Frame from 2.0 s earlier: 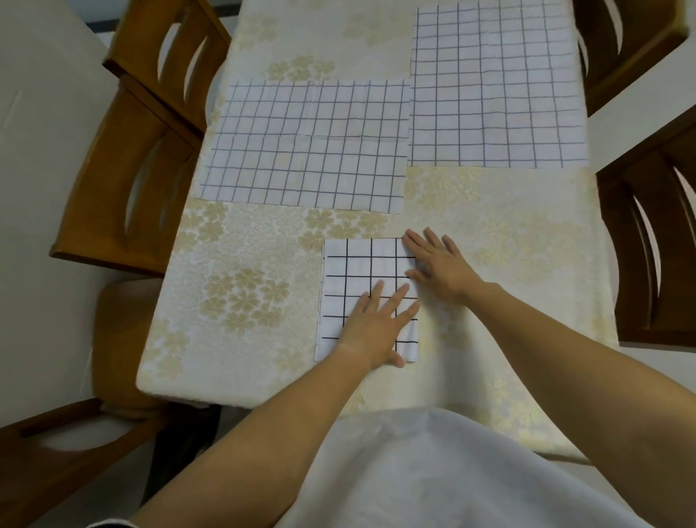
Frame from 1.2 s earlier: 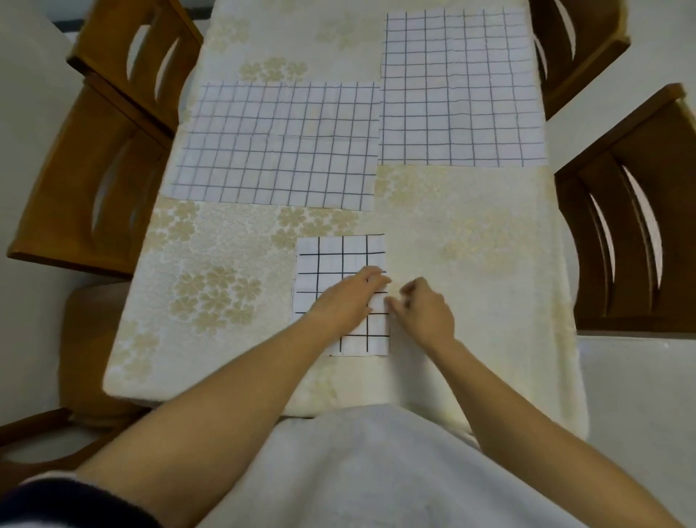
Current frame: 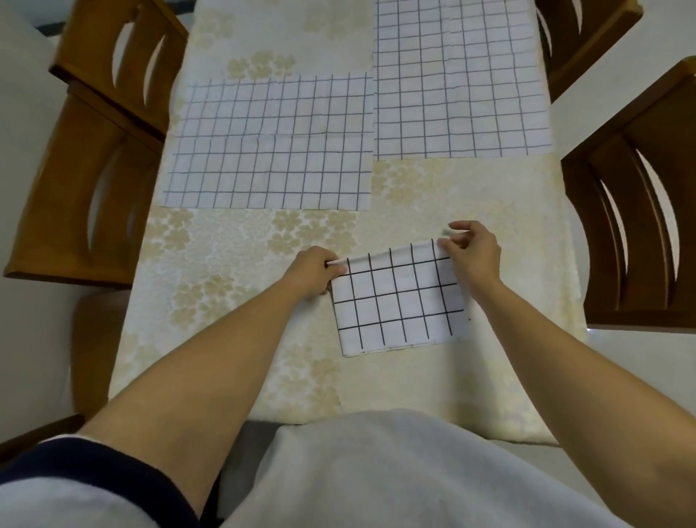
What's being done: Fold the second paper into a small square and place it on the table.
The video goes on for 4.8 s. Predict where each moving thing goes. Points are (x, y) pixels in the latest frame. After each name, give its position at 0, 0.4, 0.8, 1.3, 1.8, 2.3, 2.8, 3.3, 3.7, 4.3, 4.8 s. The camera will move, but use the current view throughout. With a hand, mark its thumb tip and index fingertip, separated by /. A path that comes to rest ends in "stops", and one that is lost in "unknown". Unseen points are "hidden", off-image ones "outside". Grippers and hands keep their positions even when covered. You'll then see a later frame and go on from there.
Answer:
folded white grid paper: (398, 297) (395, 297) (395, 298) (395, 297) (393, 296) (395, 298) (396, 299) (391, 298) (382, 300) (361, 306) (362, 301)
left hand: (344, 268)/(336, 277) (373, 291)/(365, 250) (380, 322)/(361, 253) (385, 331)/(364, 252) (357, 343)/(334, 260) (385, 314)/(368, 261) (391, 323)/(374, 258) (388, 340)/(374, 253) (384, 308)/(351, 248) (330, 284)/(327, 280) (332, 264)/(331, 259)
right hand: (441, 239)/(452, 226) (383, 279)/(379, 254) (395, 285)/(407, 248) (380, 277)/(383, 245) (416, 267)/(434, 231) (430, 277)/(453, 283) (427, 279)/(440, 280) (428, 273)/(435, 282) (406, 269)/(417, 282) (368, 306)/(363, 280) (369, 313)/(373, 272)

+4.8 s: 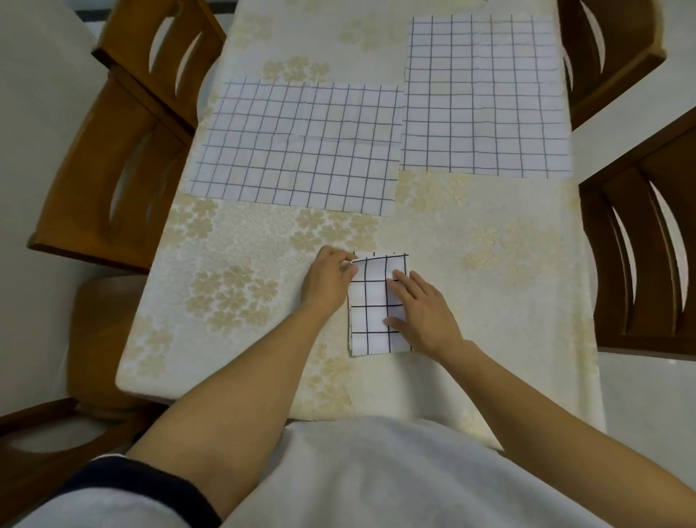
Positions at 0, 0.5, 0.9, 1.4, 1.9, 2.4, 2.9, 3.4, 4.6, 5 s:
folded white grid paper: (380, 304) (380, 302) (384, 305) (387, 305) (384, 308) (400, 308) stops
left hand: (353, 265)/(352, 260) (369, 259)/(368, 250) (368, 256)/(370, 255) (372, 259)/(363, 254) (362, 261)/(354, 263) (353, 306)/(346, 311) (380, 295)/(381, 264) (381, 310)/(384, 263) (384, 334)/(378, 273) (355, 326)/(345, 271)
right hand: (386, 316)/(392, 277) (385, 312)/(392, 273) (395, 265)/(402, 244) (400, 253)/(412, 247) (397, 298)/(415, 294) (404, 276)/(414, 278) (388, 296)/(395, 264) (389, 302)/(392, 269) (387, 309)/(398, 275) (431, 301)/(442, 273)

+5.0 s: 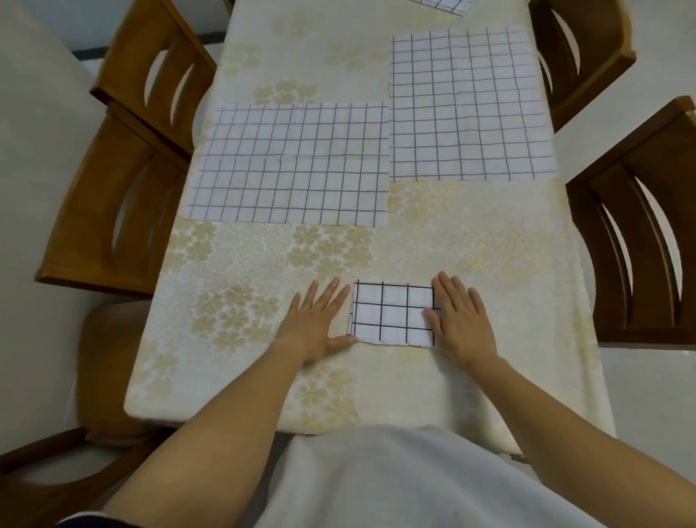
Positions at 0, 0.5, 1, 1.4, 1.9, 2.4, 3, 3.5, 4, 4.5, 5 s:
folded white grid paper: (398, 315) (400, 318) (376, 320) (357, 338) (384, 459) outside outside outside outside outside outside
left hand: (356, 336)/(343, 283) (369, 304)/(352, 264) (336, 310)/(338, 318) (308, 326)/(317, 332) (351, 426)/(352, 388) (420, 506)/(413, 510) outside outside outside outside outside
right hand: (430, 307)/(438, 279) (415, 307)/(423, 299) (396, 304)/(399, 299) (389, 310)/(391, 312) (420, 464)/(424, 463) outside outside outside outside outside outside

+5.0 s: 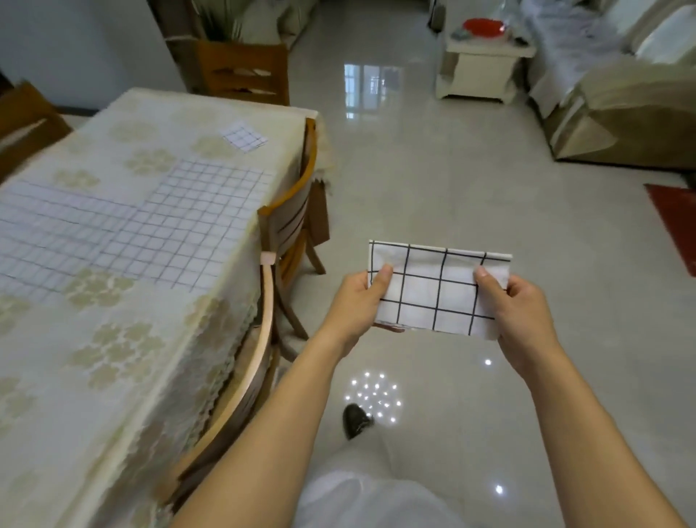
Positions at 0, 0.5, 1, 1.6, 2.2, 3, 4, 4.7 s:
folded white grid paper: (437, 288) (467, 166) (407, 92) (380, 50) (316, 31) (267, 17) (208, 66) (190, 71)
left hand: (389, 263)/(392, 290) (428, 145)/(441, 168) (379, 64)/(375, 98) (353, 41)/(357, 45) (285, 26)/(293, 34) (260, 54)/(268, 59) (205, 105)/(199, 109) (213, 113)/(187, 119)
right hand: (476, 270)/(469, 287) (497, 142)/(491, 173) (422, 79)/(419, 88) (388, 28)/(387, 40) (322, 19)/(323, 29) (251, 41)/(255, 46) (227, 87)/(230, 89) (206, 103)/(189, 100)

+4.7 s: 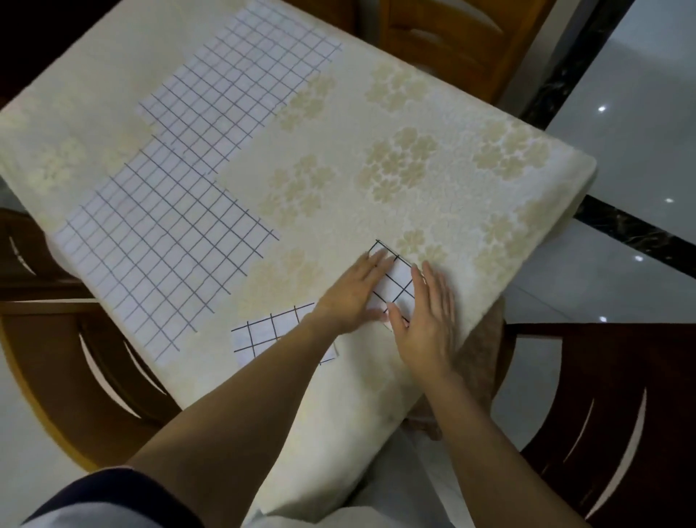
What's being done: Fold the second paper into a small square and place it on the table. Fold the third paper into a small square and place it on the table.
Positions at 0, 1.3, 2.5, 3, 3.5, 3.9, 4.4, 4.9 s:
folded white grid paper: (399, 285) (364, 271) stops
left hand: (389, 312)/(383, 257) outside outside outside outside outside outside outside
right hand: (393, 302)/(418, 271) outside outside outside outside outside outside outside

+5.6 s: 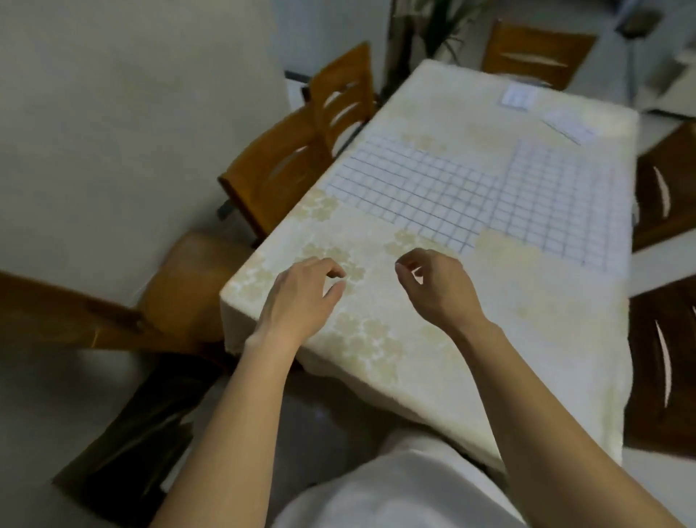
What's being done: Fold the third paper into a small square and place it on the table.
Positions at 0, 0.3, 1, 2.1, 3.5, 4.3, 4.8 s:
white grid paper sheet: (411, 191) (411, 191) (410, 191) (388, 255) (395, 271) (393, 265) (393, 263)
left hand: (342, 279)/(343, 270) (366, 240)/(369, 236) (373, 226)/(374, 205) (364, 254)/(371, 227) (385, 215)/(388, 197) (349, 228)/(353, 208) (347, 260)/(355, 237)
right hand: (399, 264)/(398, 264) (421, 245)/(419, 246) (385, 230)/(402, 216) (357, 306)/(375, 297) (431, 241)/(453, 233) (425, 276)/(451, 270) (385, 284)/(405, 268)

